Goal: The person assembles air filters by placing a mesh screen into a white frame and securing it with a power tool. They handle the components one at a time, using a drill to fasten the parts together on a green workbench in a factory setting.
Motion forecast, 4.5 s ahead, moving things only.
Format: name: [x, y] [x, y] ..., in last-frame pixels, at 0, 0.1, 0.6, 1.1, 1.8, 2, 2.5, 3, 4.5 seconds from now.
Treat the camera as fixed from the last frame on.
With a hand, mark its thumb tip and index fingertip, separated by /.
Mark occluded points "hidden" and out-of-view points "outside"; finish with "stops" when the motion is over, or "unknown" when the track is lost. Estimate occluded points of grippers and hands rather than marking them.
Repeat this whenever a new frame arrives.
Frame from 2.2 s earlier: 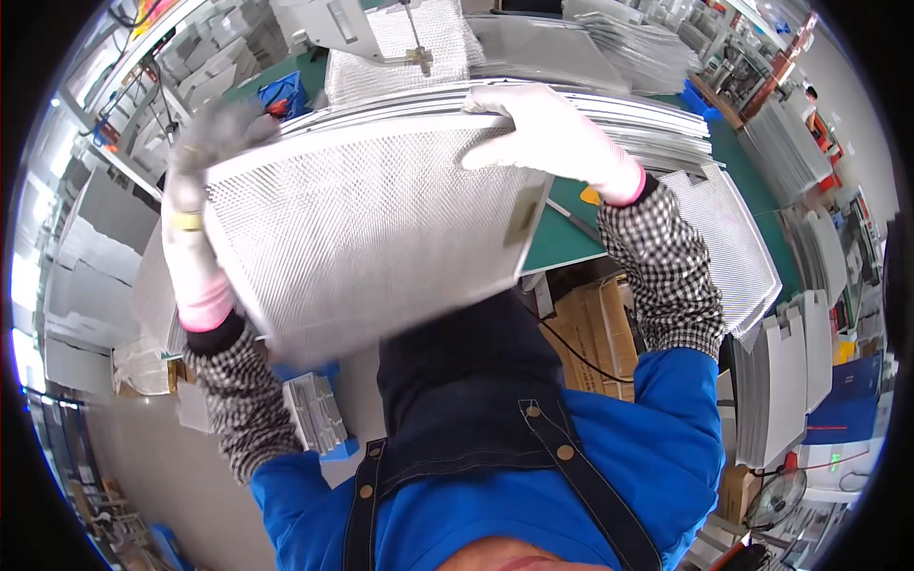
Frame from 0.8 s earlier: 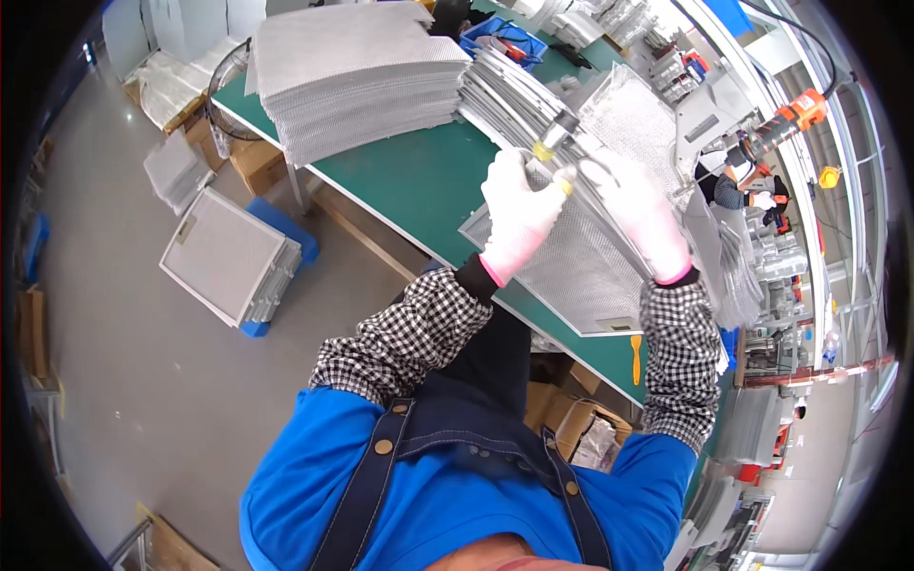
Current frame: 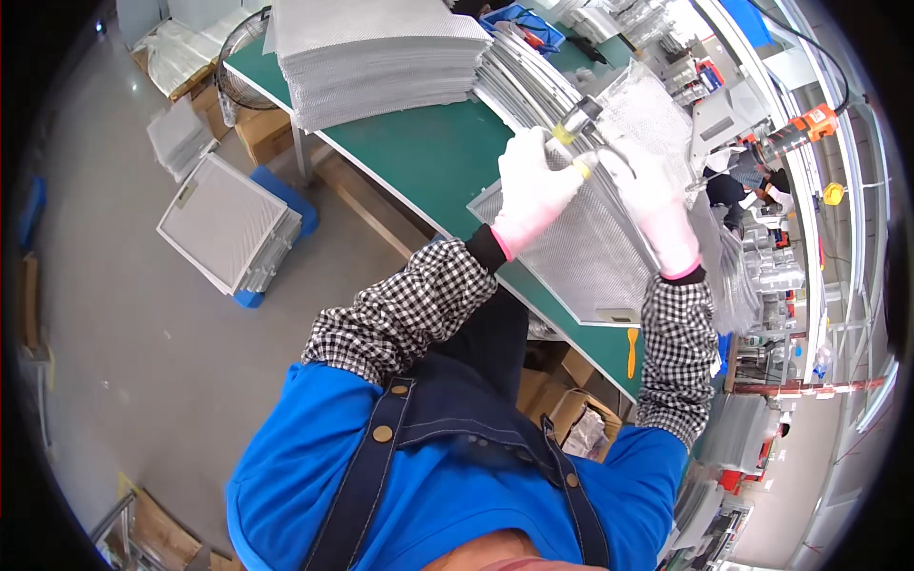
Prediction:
small mallet with black grip: [610, 148] [609, 147] [638, 136] [639, 184] [635, 202] [628, 196] [629, 153] [616, 160] hidden
orange power screwdriver with gray screw feeder: [757, 137] [757, 137] [757, 137] [757, 137] [757, 137] [757, 137] [757, 137] [757, 137] [720, 102]
left hand: [594, 162]/[554, 149] [591, 158]/[553, 149] [586, 155]/[552, 147] [558, 151]/[565, 137] [562, 150]/[567, 135] [585, 149]/[553, 139] [584, 155]/[550, 138] [579, 153]/[544, 142] [565, 144]/[539, 133]
right hand: [604, 155]/[601, 136] [606, 151]/[606, 129] [636, 148]/[626, 124] [605, 198]/[609, 175] [603, 206]/[605, 180] [601, 203]/[604, 175] [626, 161]/[621, 141] [606, 167]/[603, 139] [801, 88]/[782, 78]

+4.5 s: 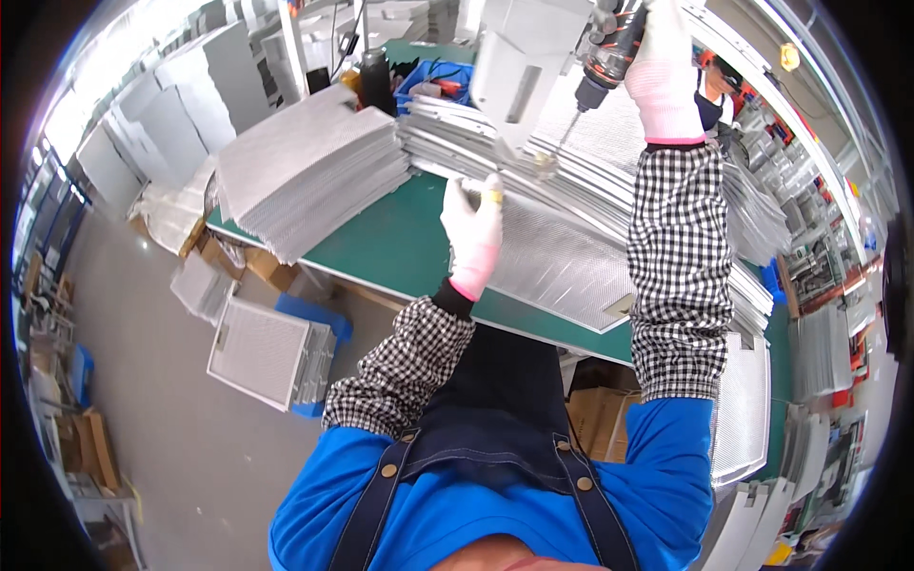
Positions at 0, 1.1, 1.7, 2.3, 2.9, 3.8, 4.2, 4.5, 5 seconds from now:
white-framed mesh filter: [550, 260] [551, 263] [541, 257] [547, 258] [561, 278] [586, 331] [541, 237] [508, 220] [507, 218]
orange power screwdriver with gray screw feeder: [568, 57] [445, 77] [404, 95] [423, 89] [685, 120] [717, 101] stops
black corded drill: hidden hidden hidden hidden hidden [673, 454] [673, 454] [680, 438] [770, 290]
left hand: [496, 179]/[475, 180] [514, 178]/[500, 177] [510, 181]/[503, 178] [518, 178]/[507, 169] [486, 237]/[495, 224] [547, 362]/[506, 283] [607, 272]/[589, 244] [618, 274]/[613, 243] [620, 263]/[626, 247]
right hand: outside outside outside outside [721, 102]/[723, 78] [591, 263]/[592, 251] [633, 457]/[640, 453] [646, 469]/[661, 464] [768, 291]/[744, 275]

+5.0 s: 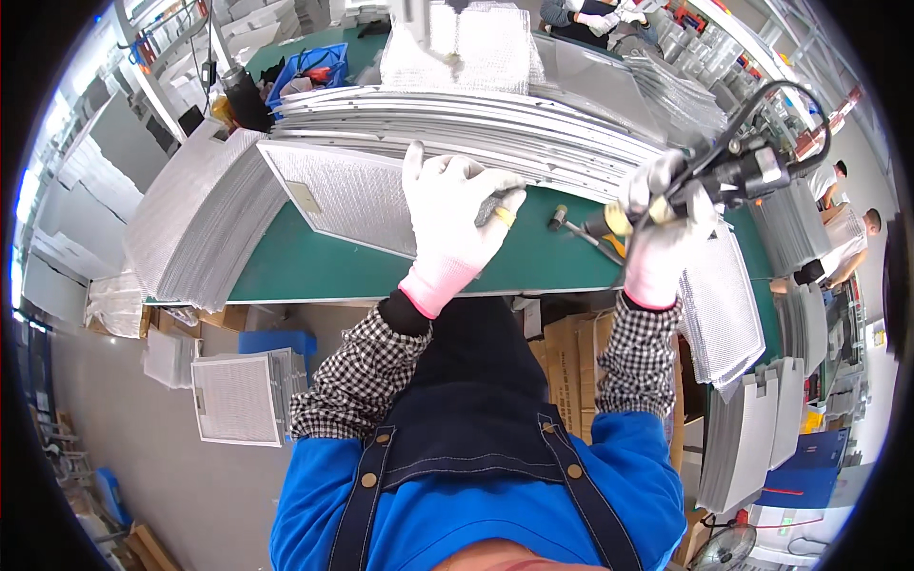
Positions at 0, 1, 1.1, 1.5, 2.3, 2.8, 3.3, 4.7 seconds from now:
white-framed mesh filter: [374, 200] [366, 203] [368, 204] [372, 204] [369, 211] [365, 211] [372, 305] [430, 309]
black corded drill: [707, 186] [633, 65] [626, 65] [562, 74] [527, 79] [531, 79] [631, 272] hidden
left hand: [517, 200]/[517, 181] [508, 197]/[495, 198] [508, 198]/[495, 197] [489, 206]/[506, 200] [511, 215]/[502, 212] [511, 222]/[502, 212] [226, 322]/[241, 292] [311, 232]/[329, 230]
right hand: [706, 185]/[670, 172] [629, 43]/[540, 26] [617, 40]/[525, 33] [493, 30]/[487, 27] [445, 26]/[431, 50] [472, 34]/[450, 59] [650, 287]/[661, 280] unknown

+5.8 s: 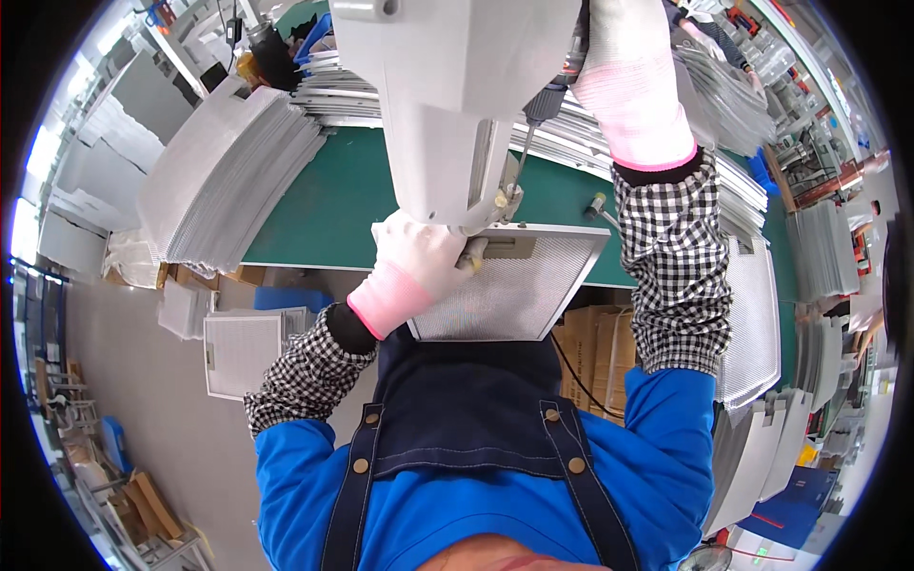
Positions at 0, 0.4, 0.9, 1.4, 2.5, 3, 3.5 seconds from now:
white-framed mesh filter: [497, 285] [497, 288] [476, 312] [496, 302] [148, 357] [241, 359] [236, 364]
orange power screwdriver with gray screw feeder: [478, 86] [461, 94] [576, 148] [506, 119] hidden outside outside
left hand: [460, 243]/[464, 216] [460, 248]/[486, 209] [477, 271]/[485, 253] [443, 258]/[442, 206] [164, 429]/[169, 425] [241, 403]/[248, 409] [144, 271]/[121, 272]
right hand: outside outside [486, 117]/[462, 76] [490, 96]/[471, 71] [686, 114]/[702, 111] [756, 83]/[762, 82] [777, 141]/[776, 121]

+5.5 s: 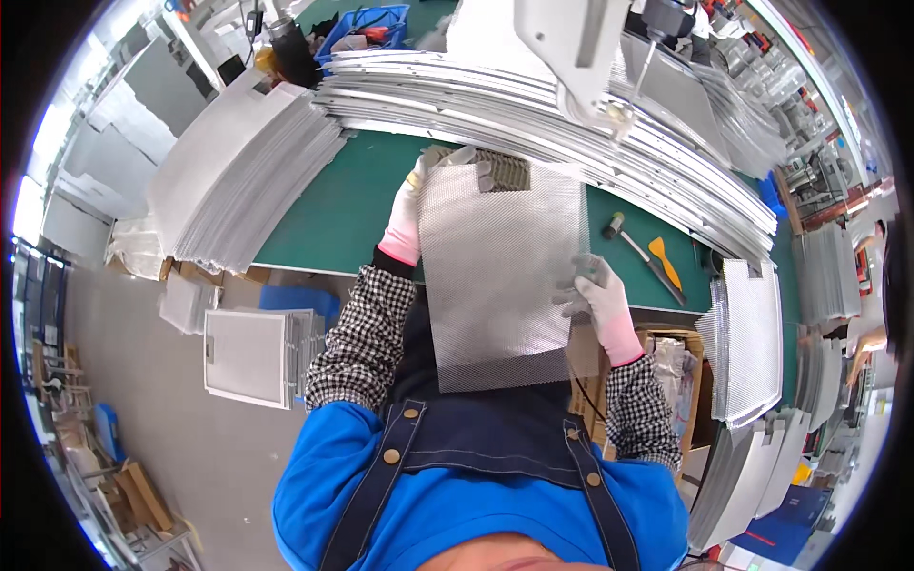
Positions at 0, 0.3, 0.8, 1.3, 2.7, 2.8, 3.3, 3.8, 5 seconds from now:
bunch of notched mesh sheets: [503, 278] [494, 268] [497, 275] [493, 277] [486, 272] stops
silver mesh sheet: [500, 36] [500, 36] [545, 14] [495, 155] hidden hidden hidden hidden hidden
notched silver mesh sheet: [751, 340] [751, 340] [751, 340] [751, 340] [754, 340] [753, 340] [754, 340] [818, 310] [491, 266]
left hand: [420, 154]/[466, 152] [414, 167]/[457, 164] [428, 167]/[472, 168] [422, 167]/[460, 172] [404, 162]/[443, 165] [402, 162]/[438, 162] [406, 163]/[448, 165] [403, 162]/[442, 162] [376, 153]/[453, 143]
right hand: [579, 281]/[576, 261] [630, 59]/[645, 43] [594, 24]/[620, 16] [579, 173]/[578, 154] [719, 354]/[759, 337] [716, 357]/[750, 336] [713, 350]/[747, 331] [817, 351]/[821, 344] [575, 270]/[595, 233]

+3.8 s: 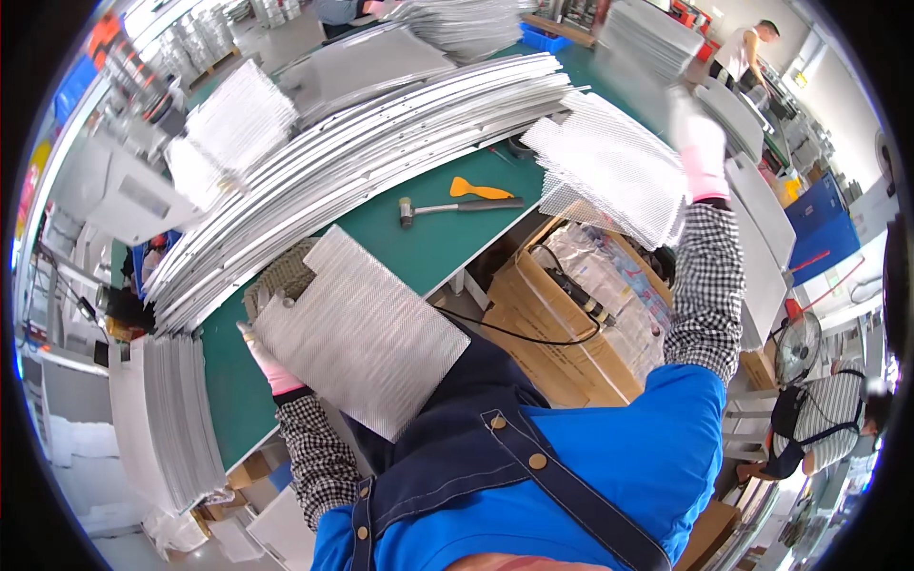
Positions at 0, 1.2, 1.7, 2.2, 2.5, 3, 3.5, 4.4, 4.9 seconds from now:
bunch of notched mesh sheets: [361, 334] [347, 343] [299, 347] [315, 345] [335, 349] [353, 333] [361, 334] [355, 331] [355, 339]
notched silver mesh sheet: [643, 79] [313, 355] [277, 361] [289, 353] [299, 351] [655, 92] outside outside outside
left hand: [239, 322]/[264, 293] [210, 341]/[247, 282] [171, 365]/[186, 318] [197, 343]/[216, 300] [216, 329]/[243, 290] [234, 313]/[254, 280] [245, 314]/[272, 284] [248, 318]/[273, 286] [246, 323]/[273, 293]
right hand: [681, 108]/[680, 98] [409, 275]/[395, 235] [386, 321]/[372, 266] [407, 325]/[393, 271] [419, 308]/[407, 283] [712, 161]/[712, 130] [456, 39]/[468, 28] [439, 49]/[450, 44] [451, 41]/[458, 38]

